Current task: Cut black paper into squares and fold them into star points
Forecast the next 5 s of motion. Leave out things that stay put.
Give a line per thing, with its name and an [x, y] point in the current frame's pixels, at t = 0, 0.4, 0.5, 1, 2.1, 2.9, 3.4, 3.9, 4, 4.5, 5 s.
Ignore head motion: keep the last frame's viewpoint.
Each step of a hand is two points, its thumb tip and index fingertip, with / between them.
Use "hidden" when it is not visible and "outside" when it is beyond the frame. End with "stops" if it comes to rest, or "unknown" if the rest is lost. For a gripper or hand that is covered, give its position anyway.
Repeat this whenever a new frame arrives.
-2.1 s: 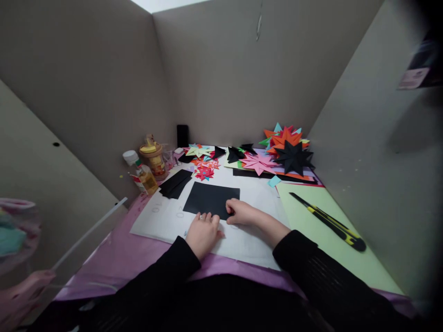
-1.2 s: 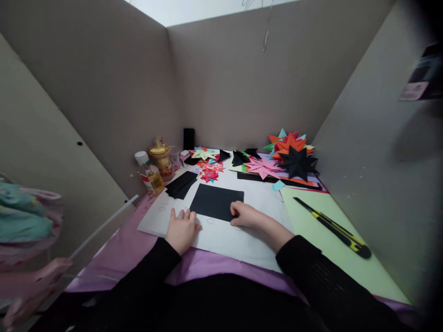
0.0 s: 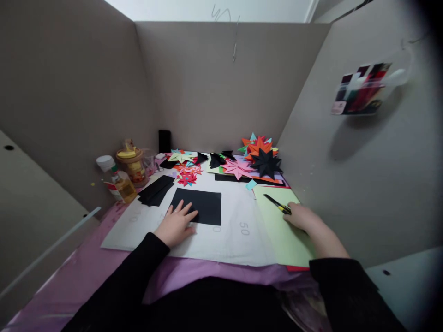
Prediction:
yellow and black utility knife: [283, 208] [265, 210] [259, 214] [252, 218] [253, 217] [249, 219] [247, 219] [249, 221] [248, 222] stops
left hand: [192, 228]/[198, 212] [213, 218]/[215, 203] [213, 219]/[215, 204] [210, 219]/[212, 205] stops
right hand: [284, 213]/[285, 209] [272, 217]/[267, 210] [266, 220]/[261, 214] [259, 224]/[253, 217] [259, 222]/[254, 216] [252, 223]/[247, 217] [248, 220]/[239, 213] [252, 223]/[243, 215] [252, 223]/[243, 215] [251, 224]/[242, 216] [250, 227]/[241, 217]

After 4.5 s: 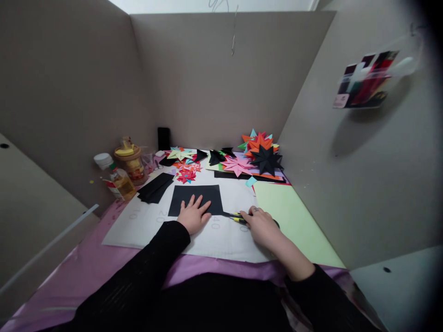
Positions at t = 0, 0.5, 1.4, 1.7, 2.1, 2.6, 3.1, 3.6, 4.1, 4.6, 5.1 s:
yellow and black utility knife: [244, 219] [244, 220] [244, 215] [244, 216] [242, 217] [236, 217] [229, 218] [221, 220] [218, 223] [229, 217] [247, 218]
right hand: [250, 221]/[241, 213] [248, 223]/[239, 214] [247, 216]/[240, 211] [246, 217]/[240, 212] [245, 219]/[238, 214] [240, 219]/[233, 214] [233, 221]/[227, 216] [228, 222]/[220, 217] [225, 225]/[217, 220] [235, 224]/[227, 214] [252, 223]/[248, 213]

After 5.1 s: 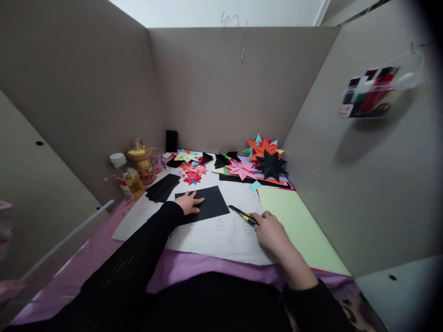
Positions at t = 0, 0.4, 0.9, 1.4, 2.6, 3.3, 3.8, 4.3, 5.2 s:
yellow and black utility knife: [252, 220] [251, 221] [232, 225] [209, 231] [250, 227] [213, 227] [215, 229] [213, 230] [208, 231]
right hand: [257, 225]/[253, 216] [256, 226]/[251, 216] [237, 229]/[231, 219] [214, 234]/[209, 225] [255, 233]/[249, 221] [217, 231]/[212, 222] [221, 231]/[216, 224] [219, 232]/[214, 225] [214, 234]/[210, 227]

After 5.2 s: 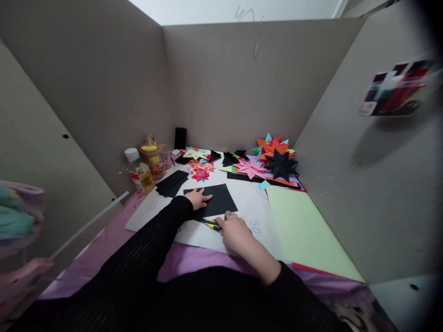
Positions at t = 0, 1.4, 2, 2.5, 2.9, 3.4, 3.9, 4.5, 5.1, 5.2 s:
yellow and black utility knife: [218, 226] [296, 209] [304, 212] stops
black paper sheet: [211, 202] [211, 201] [211, 200] [212, 203] [213, 201] [219, 195] [222, 202] [242, 178] [240, 177] [236, 177]
black paper sheet: hidden hidden hidden hidden hidden [202, 209] [202, 209] [210, 203] [185, 183] [183, 184]
small black paper pieces: [172, 184] [172, 184] [172, 184] [175, 182] [176, 182] [175, 174] [174, 181] [174, 181] hidden hidden
left hand: [206, 206]/[213, 196] [205, 204]/[212, 196] [204, 203]/[206, 195] [174, 184]/[172, 181] [175, 188]/[173, 184] [172, 170]/[172, 168] [213, 189]/[204, 188] [202, 189]/[196, 187] [170, 180]/[170, 187] [168, 181]/[167, 183]
right hand: [222, 230]/[218, 223] [292, 212]/[296, 205] [228, 195]/[231, 197] [230, 199]/[228, 197] [234, 193]/[229, 185] [239, 186]/[235, 183] [244, 179]/[241, 178] [247, 179]/[247, 177] [249, 178]/[251, 179] [246, 178]/[247, 178]

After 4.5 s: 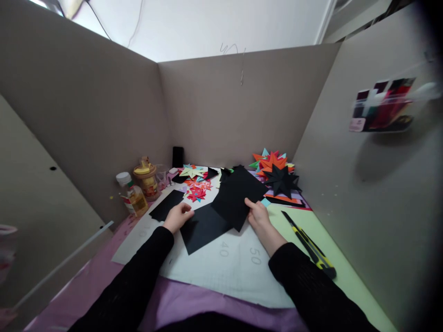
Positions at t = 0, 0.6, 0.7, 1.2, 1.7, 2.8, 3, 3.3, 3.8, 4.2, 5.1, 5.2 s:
black paper sheet: [239, 197] [237, 196] [233, 197] [219, 201] [215, 199] [217, 199] stops
black paper sheet: [204, 228] [179, 206] [176, 207] [172, 211] stops
left hand: [196, 212]/[191, 209] [163, 203]/[163, 210] [161, 204]/[160, 206] [208, 207]/[205, 195] [204, 213]/[204, 203] [209, 213]/[210, 208] [209, 213]/[209, 209] [209, 213]/[209, 208] [207, 209]/[210, 211] [208, 210]/[210, 211] [211, 213]/[211, 214] [210, 214]/[211, 214]
right hand: [244, 199]/[245, 196] [245, 198]/[248, 198] [243, 198]/[244, 197] [232, 204]/[231, 196] [229, 212]/[230, 201] [227, 212]/[226, 201] [228, 211]/[227, 202] [229, 210]/[227, 205] [229, 211]/[229, 210] stops

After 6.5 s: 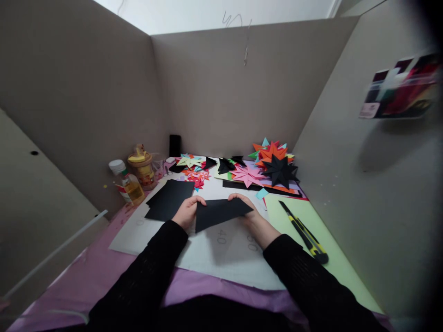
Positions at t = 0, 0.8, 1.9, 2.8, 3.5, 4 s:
black paper sheet: [219, 211] [215, 216] [206, 218] [210, 216] [217, 192] [218, 202]
left hand: [204, 204]/[206, 205] [203, 199]/[204, 197] [187, 199]/[186, 199] [205, 205]/[201, 205] [217, 208]/[215, 204] [202, 210]/[201, 213]
right hand: [232, 201]/[230, 200] [231, 196]/[229, 195] [236, 193]/[233, 197] [225, 206]/[224, 189] [226, 199]/[227, 198] [231, 208]/[231, 207]

